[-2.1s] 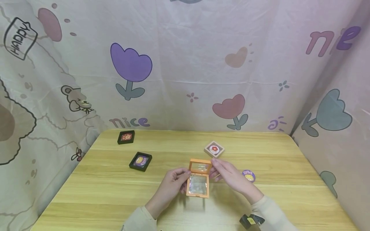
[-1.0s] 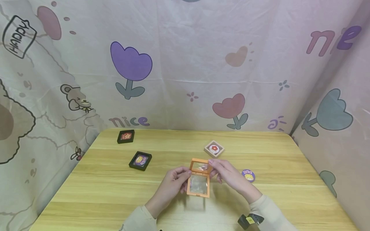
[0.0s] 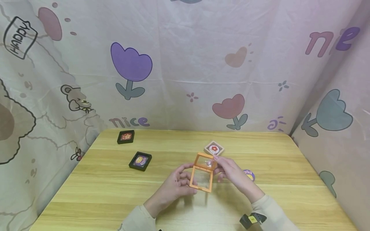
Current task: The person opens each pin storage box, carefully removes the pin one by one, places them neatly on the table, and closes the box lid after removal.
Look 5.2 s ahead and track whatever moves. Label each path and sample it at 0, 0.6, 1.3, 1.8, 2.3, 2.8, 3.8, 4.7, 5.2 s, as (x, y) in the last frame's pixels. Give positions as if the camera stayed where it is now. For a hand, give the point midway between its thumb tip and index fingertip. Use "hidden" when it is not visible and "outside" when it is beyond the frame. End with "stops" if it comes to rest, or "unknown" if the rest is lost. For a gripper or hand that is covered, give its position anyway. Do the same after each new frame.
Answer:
right hand: (209, 161) (207, 163) (207, 167) (206, 169) (204, 172) (204, 175) (203, 179) (201, 176) (202, 173)

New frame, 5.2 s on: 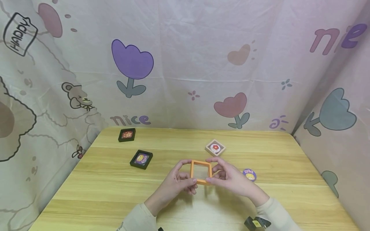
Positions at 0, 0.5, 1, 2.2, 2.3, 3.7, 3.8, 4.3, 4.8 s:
orange pin storage box: (201, 172) (201, 172) (201, 173) (207, 175) (208, 175) (235, 161) (236, 160) (243, 157) (244, 157)
left hand: (192, 172) (192, 172) (192, 173) (198, 175) (199, 175) (198, 180) (197, 181) (198, 183) (195, 183)
right hand: (203, 172) (204, 173) (204, 174) (203, 178) (204, 177) (231, 162) (233, 161) (238, 158) (240, 159)

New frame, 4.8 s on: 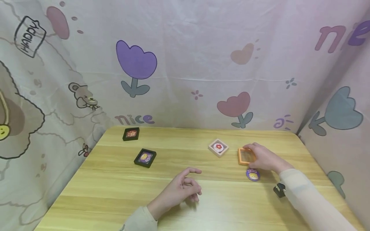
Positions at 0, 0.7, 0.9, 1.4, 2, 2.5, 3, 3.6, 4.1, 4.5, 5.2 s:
left hand: (197, 182) (197, 182) (197, 182) (197, 182) (198, 182) (198, 182) (198, 182) (197, 182) (193, 177) (190, 174) (186, 166)
right hand: (244, 159) (245, 161) (246, 161) (248, 161) (246, 160) (242, 155) (234, 152) (226, 152) (220, 153) (218, 152) (215, 151)

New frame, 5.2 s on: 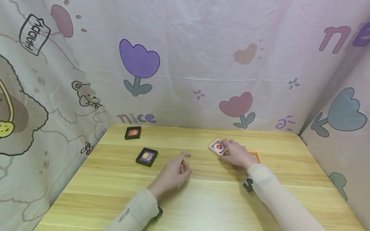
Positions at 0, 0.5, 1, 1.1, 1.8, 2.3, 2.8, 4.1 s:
pale pink pin storage box: (219, 148) (216, 149) (210, 152) (209, 152) (205, 156) (202, 159) (201, 161) (204, 170)
white round pin with red flower: (219, 147) (217, 148) (211, 151) (210, 152) (205, 155) (202, 158) (201, 160) (203, 170)
left hand: (187, 165) (187, 160) (187, 159) (187, 159) (188, 158) (190, 159) (191, 161) (196, 173)
right hand: (216, 151) (214, 152) (209, 154) (208, 155) (204, 158) (202, 161) (202, 163) (202, 173)

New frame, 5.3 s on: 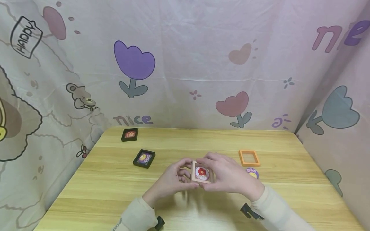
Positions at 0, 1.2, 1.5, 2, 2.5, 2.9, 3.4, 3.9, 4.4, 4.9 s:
pale pink pin storage box: (202, 173) (201, 178) (201, 178) (201, 179) (201, 179) (201, 180) (201, 180) (202, 180) (202, 181) (202, 177)
white round pin with red flower: (202, 173) (202, 178) (202, 179) (202, 179) (202, 180) (202, 180) (202, 181) (203, 181) (204, 181) (203, 176)
right hand: (196, 176) (203, 188) (203, 188) (203, 188) (203, 189) (203, 190) (204, 190) (204, 190) (206, 190) (199, 180)

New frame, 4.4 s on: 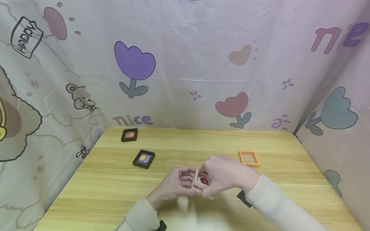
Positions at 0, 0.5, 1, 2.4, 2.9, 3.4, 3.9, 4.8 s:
pale pink pin storage box: (202, 181) (202, 178) (202, 176) (201, 168) (198, 165) (196, 162) stops
white round pin with red flower: (204, 181) (202, 176) (202, 174) (200, 171) (198, 168) (196, 166) stops
left hand: (197, 185) (195, 180) (194, 177) (190, 174) (189, 170) (187, 169) stops
right hand: (206, 190) (199, 180) (197, 172) (197, 155) (197, 151) (201, 148) (203, 156) (189, 169)

